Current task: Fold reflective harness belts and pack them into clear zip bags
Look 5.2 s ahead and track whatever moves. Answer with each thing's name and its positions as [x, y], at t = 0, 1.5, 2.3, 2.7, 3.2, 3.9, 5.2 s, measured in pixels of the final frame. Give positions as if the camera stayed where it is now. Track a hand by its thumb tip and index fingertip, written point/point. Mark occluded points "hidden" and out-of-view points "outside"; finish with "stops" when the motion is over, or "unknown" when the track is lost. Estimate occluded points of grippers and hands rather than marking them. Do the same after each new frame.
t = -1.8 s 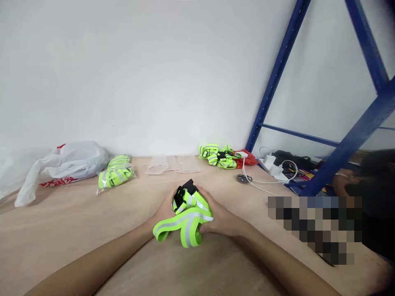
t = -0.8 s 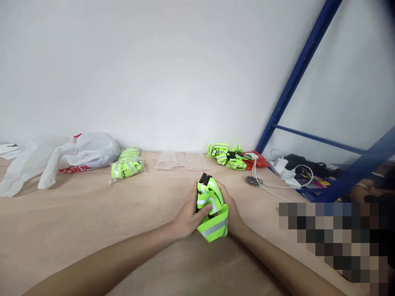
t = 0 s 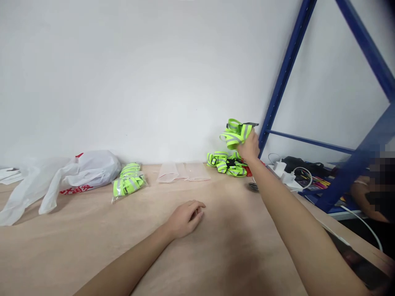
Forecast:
neon green reflective harness belt: [238, 134] [225, 164] stops
neon green reflective harness belt: [128, 185] [131, 178] [199, 205] [202, 201] [206, 207] [204, 205] [202, 205]
clear zip bag: [129, 187] [131, 180] [199, 208] [202, 203] [207, 208] stops
left hand: [202, 214]/[207, 209] [138, 172]/[135, 165] [192, 188]/[192, 187] [193, 191]/[194, 187] [199, 196]/[198, 194] [195, 195]/[195, 194] [215, 225]/[217, 224]
right hand: [232, 145]/[242, 133] [216, 206]/[209, 197] [211, 211]/[213, 216] [217, 204]/[218, 196] [222, 195]/[222, 196] [220, 198]/[221, 204] [216, 210]/[221, 214]

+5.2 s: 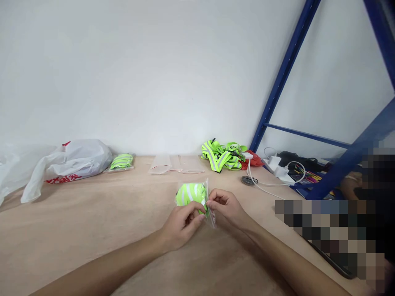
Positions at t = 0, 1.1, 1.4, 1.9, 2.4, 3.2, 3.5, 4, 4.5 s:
left hand: [203, 215]/[205, 215] [199, 211]/[197, 217] [199, 210]/[199, 211] [198, 212]/[197, 215] [199, 210]/[198, 216] stops
right hand: [205, 201]/[210, 205] [198, 214]/[204, 216] [201, 211]/[203, 212] [204, 210]/[203, 211] [198, 207]/[207, 211] [201, 205]/[205, 215] stops

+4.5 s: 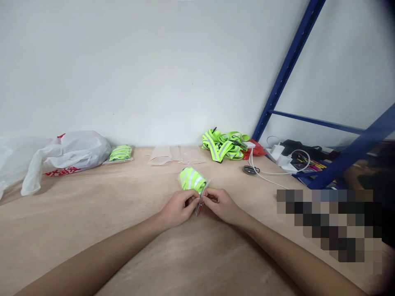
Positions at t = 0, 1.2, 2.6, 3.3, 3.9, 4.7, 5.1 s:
neon green reflective harness belt: [192, 180] [192, 179] [195, 179] [186, 183] [207, 175] [202, 181] [207, 178]
clear zip bag: [194, 183] [194, 182] [193, 182] [185, 185] [210, 176] [202, 185] [190, 179]
left hand: [200, 199]/[199, 207] [199, 200]/[198, 206] [189, 185]/[190, 193] [199, 203]/[198, 210] [184, 177]/[181, 165] [187, 181]/[186, 187] [175, 167]/[176, 174]
right hand: [200, 196]/[203, 205] [204, 200]/[206, 205] [215, 189]/[220, 194] [200, 195]/[190, 186] [217, 176]/[213, 179] [209, 189]/[202, 178] [212, 180]/[210, 181]

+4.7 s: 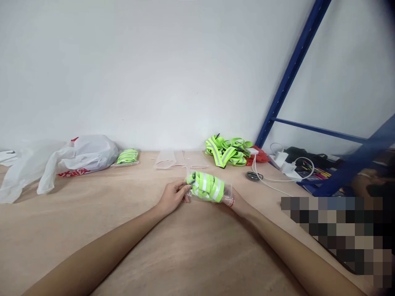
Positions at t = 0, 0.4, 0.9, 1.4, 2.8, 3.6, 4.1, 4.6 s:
neon green reflective harness belt: [207, 186] [211, 182] [209, 193] [204, 198] [203, 203] [201, 194] [198, 198] [198, 205]
clear zip bag: [209, 187] [196, 181] [157, 132] [137, 154] stops
left hand: [192, 186]/[191, 191] [181, 171]/[181, 178] [139, 137]/[139, 138] [203, 212]/[205, 191] [197, 192]/[186, 197] [189, 175]/[187, 169] [190, 186]/[185, 178] [190, 190]/[197, 187]
right hand: [213, 193]/[207, 182] [216, 185]/[214, 186] [219, 190]/[215, 189] [213, 196]/[206, 188] [225, 177]/[222, 184] [223, 176]/[226, 185] [204, 204]/[195, 199] [208, 204]/[200, 211]

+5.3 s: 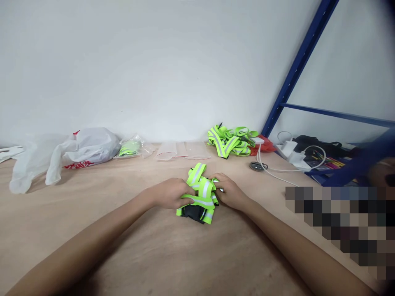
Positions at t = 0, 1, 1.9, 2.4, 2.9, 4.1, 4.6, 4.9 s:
neon green reflective harness belt: [199, 195] [204, 189] [202, 187] [198, 198] [192, 193] [191, 204] [197, 191] [190, 195]
left hand: [192, 202]/[186, 205] [187, 205]/[198, 197] [185, 201]/[188, 196] [183, 186]/[186, 190] [195, 185]/[195, 176] [207, 214]/[207, 184] [201, 197]/[203, 171] unknown
right hand: [217, 188]/[207, 193] [217, 179]/[211, 177] [206, 196]/[208, 185] [215, 180]/[213, 180] [199, 237]/[186, 191] [196, 209]/[194, 195] [201, 188]/[202, 180] [199, 198]/[195, 175]

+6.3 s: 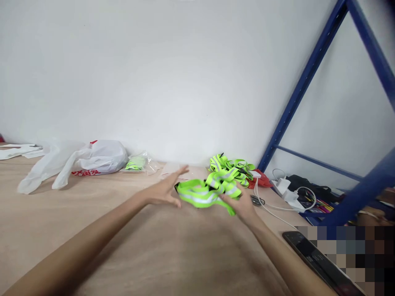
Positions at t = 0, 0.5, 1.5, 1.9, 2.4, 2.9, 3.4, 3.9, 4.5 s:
neon green reflective harness belt: [210, 191] [237, 164] [244, 167] stops
folded reflective harness in clear zip bag: [135, 164] [135, 164] [161, 153] [210, 199] [213, 198] [210, 203] [210, 203] [212, 201] [213, 197]
left hand: [184, 207]/[187, 165] [138, 179]/[140, 177] [157, 149]/[165, 133] [195, 188]/[207, 177] [197, 193]/[196, 200] [201, 203]/[196, 209] [208, 210]/[206, 214] [209, 209]/[208, 217] [210, 211]/[207, 218]
right hand: [219, 191]/[222, 180] [227, 167]/[230, 158] [205, 224]/[203, 204] [209, 211]/[205, 205] [225, 198]/[220, 197] [222, 197]/[222, 191] [207, 209]/[212, 210] [207, 214]/[213, 218] [210, 214]/[213, 220]

